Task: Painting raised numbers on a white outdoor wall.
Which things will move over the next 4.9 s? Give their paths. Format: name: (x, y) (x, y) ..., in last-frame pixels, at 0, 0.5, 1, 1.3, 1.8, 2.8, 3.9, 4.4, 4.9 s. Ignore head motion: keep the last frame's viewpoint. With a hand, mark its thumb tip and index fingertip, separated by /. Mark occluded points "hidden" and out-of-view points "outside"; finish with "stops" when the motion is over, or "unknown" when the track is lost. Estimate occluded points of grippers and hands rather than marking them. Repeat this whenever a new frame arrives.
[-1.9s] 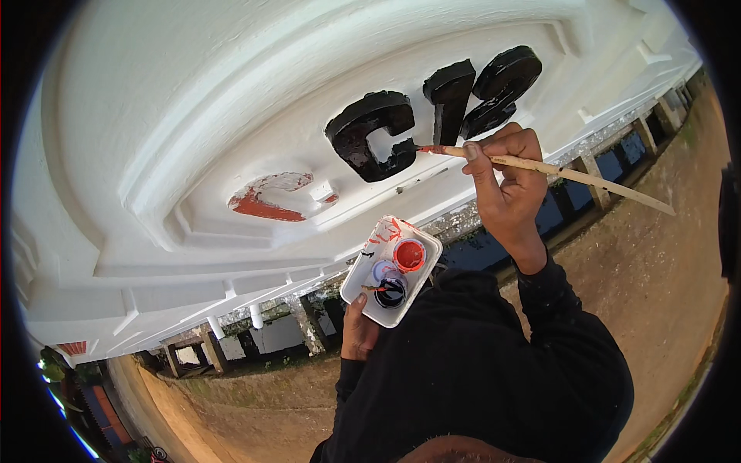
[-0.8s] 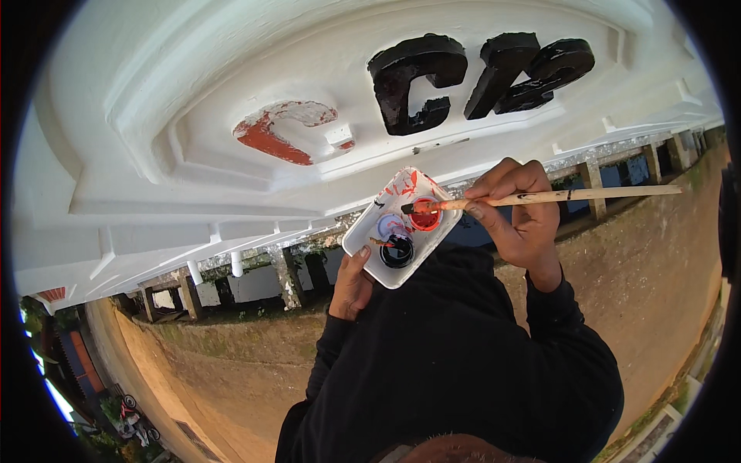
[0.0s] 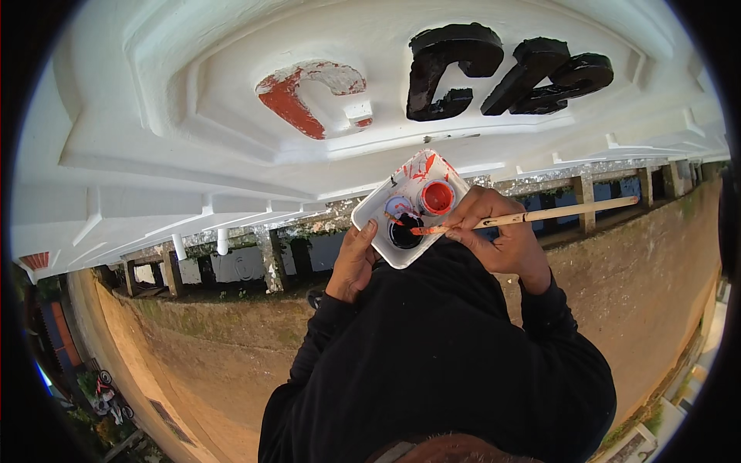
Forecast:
long wooden paintbrush: (523, 218) (522, 210) (472, 197) (512, 168) (569, 162) (571, 174) (534, 151) (524, 149) (521, 148)
white tray with paint cups: (412, 208) (408, 205) (409, 204) (405, 208) (405, 213) (395, 215) (375, 225) (369, 229) (371, 230)
left hand: (372, 219)/(382, 210) (367, 218)/(379, 209) (363, 218)/(376, 208) (360, 223)/(373, 210) (360, 229)/(370, 213) (356, 232)/(367, 215) (342, 238)/(348, 223) (334, 241)/(340, 225) (337, 242)/(342, 224)
right hand: (451, 235)/(465, 227) (468, 224)/(481, 220) (493, 184)/(489, 193) (525, 164)/(519, 171) (544, 141)/(560, 144) (540, 150)/(558, 156) (533, 144)/(537, 149) (526, 143)/(528, 147) (520, 140)/(521, 145)

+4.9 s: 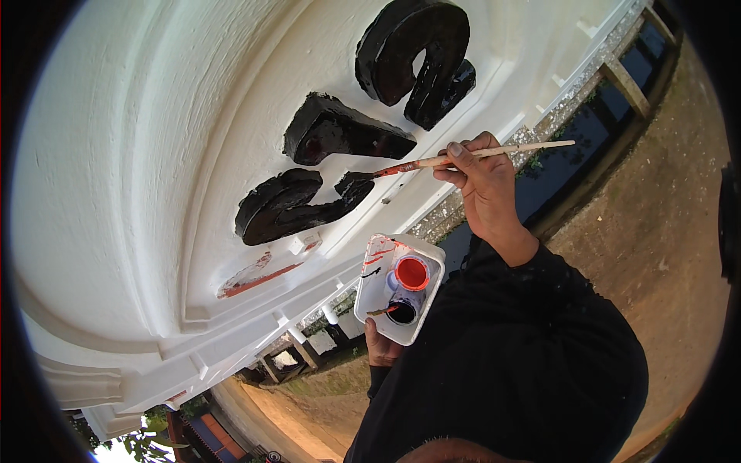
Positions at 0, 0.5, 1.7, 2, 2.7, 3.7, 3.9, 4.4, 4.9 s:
long wooden paintbrush: (468, 155) (465, 158) (462, 168) (462, 167) (469, 164) (491, 212) (485, 220) (479, 221) (479, 223)
left hand: (366, 319)/(378, 291) (364, 320)/(377, 294) (364, 324)/(377, 296) (363, 324)/(376, 297) (365, 326)/(378, 299) (380, 318)/(394, 290) (379, 324)/(392, 296) (377, 326)/(390, 296) unknown
right hand: (459, 147)/(466, 150) (464, 149)/(471, 150) (456, 160)/(462, 163) (458, 159)/(462, 164) (468, 154)/(474, 156) (462, 209)/(487, 202) (453, 212)/(476, 208) (443, 211)/(462, 207) (442, 214)/(466, 211)

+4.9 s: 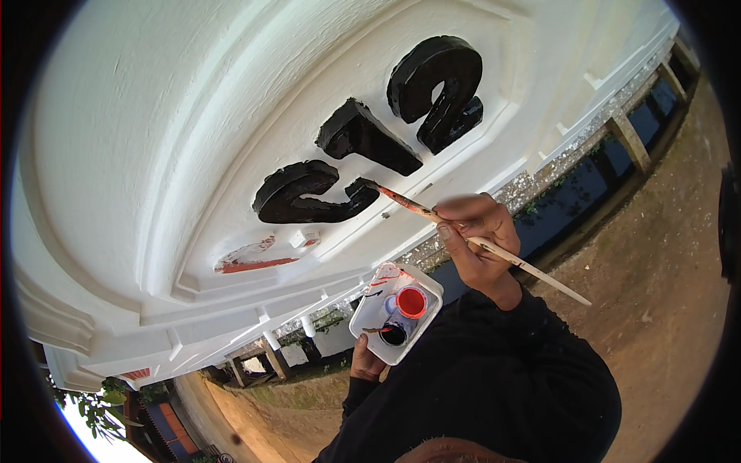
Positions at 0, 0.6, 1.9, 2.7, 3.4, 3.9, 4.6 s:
long wooden paintbrush: (477, 240) (479, 236) (490, 230) (470, 225) (487, 280) (500, 284) (445, 339)
white tray with paint cups: hidden hidden (403, 311) (440, 293) (421, 267) (437, 247) (498, 226)
right hand: (444, 228)/(466, 227) (444, 224)/(465, 222) (453, 222)/(470, 220) (482, 237)/(498, 228) (484, 279)/(494, 278) (490, 280)/(502, 280) (403, 312)/(407, 320)

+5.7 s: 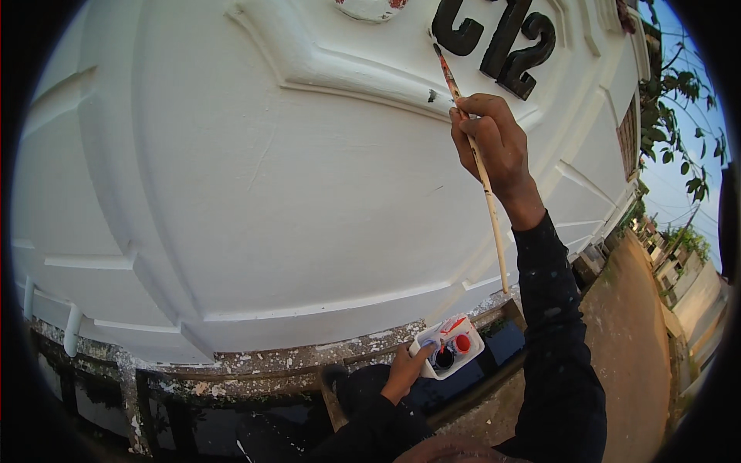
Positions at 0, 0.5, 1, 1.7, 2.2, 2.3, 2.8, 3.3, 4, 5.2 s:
long wooden paintbrush: (479, 162) (481, 161) (478, 158) (479, 154) (478, 153) (483, 158) (477, 156) (481, 156) (506, 155) (513, 118)
right hand: (456, 113)/(474, 129) (457, 106)/(474, 122) (452, 102)/(471, 117) (454, 102)/(471, 116) (457, 104)/(473, 117) (460, 106)/(476, 120) (455, 105)/(472, 117) (456, 104)/(472, 118) (478, 109)/(490, 118) (510, 105)/(517, 110)

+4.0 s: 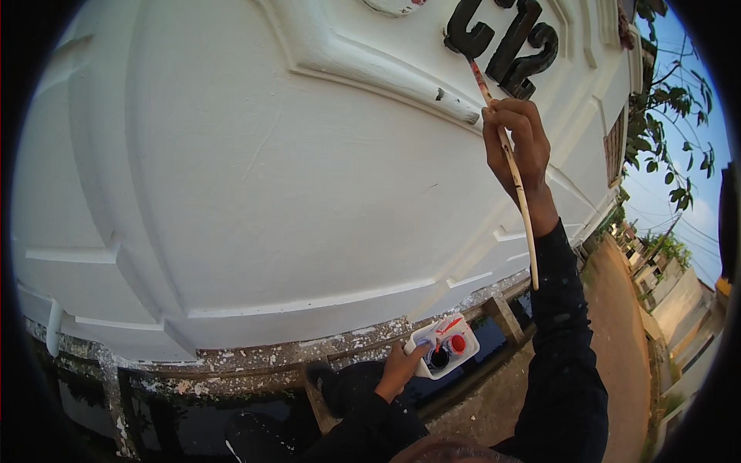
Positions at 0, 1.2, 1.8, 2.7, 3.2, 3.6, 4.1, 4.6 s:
long wooden paintbrush: (509, 157) (512, 122) (512, 128) (516, 131) (515, 131) (524, 133) (517, 136) (506, 133)
right hand: (485, 111)/(497, 121) (511, 109)/(516, 115) (507, 112)/(508, 115) (511, 116)/(513, 123) (513, 117)/(516, 123) (522, 117)/(519, 114) (515, 120)/(515, 123) (504, 119)/(507, 125)

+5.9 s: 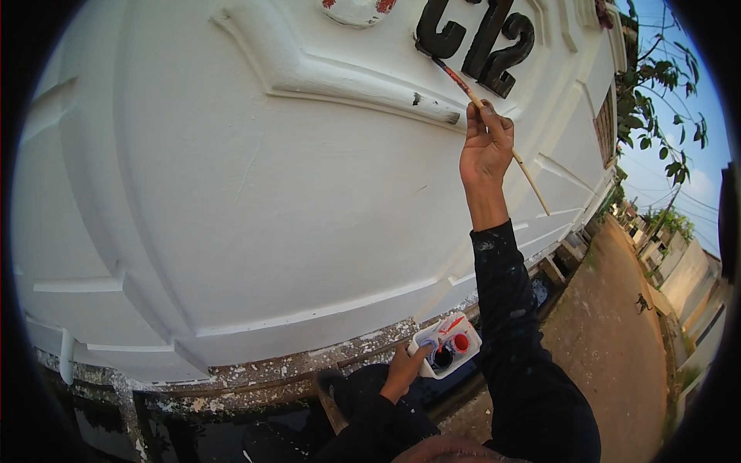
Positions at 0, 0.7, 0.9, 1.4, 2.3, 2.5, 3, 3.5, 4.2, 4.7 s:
long wooden paintbrush: (496, 128) (489, 140) (510, 150) (508, 143) (494, 132) (489, 132) (491, 132) (506, 128) (518, 125) (547, 124)
white tray with paint cups: (445, 345) (428, 347) (433, 351) (440, 348) (438, 346) (439, 347) (438, 346) stops
left hand: (428, 346)/(415, 347) (412, 345)/(409, 344) (418, 346)/(415, 346) (422, 348)/(413, 348) (421, 346)/(412, 347) (423, 346)/(412, 348) (422, 345)/(413, 348) (422, 345)/(413, 348) (415, 345)/(408, 348) (415, 348)/(407, 350)
right hand: (488, 109)/(499, 117) (477, 115)/(487, 122) (496, 124)/(506, 132) (502, 123)/(510, 132) (486, 109)/(495, 117) (482, 112)/(492, 121) (484, 110)/(492, 118) (497, 102)/(503, 114) (502, 94)/(509, 106) (522, 79)/(530, 89)

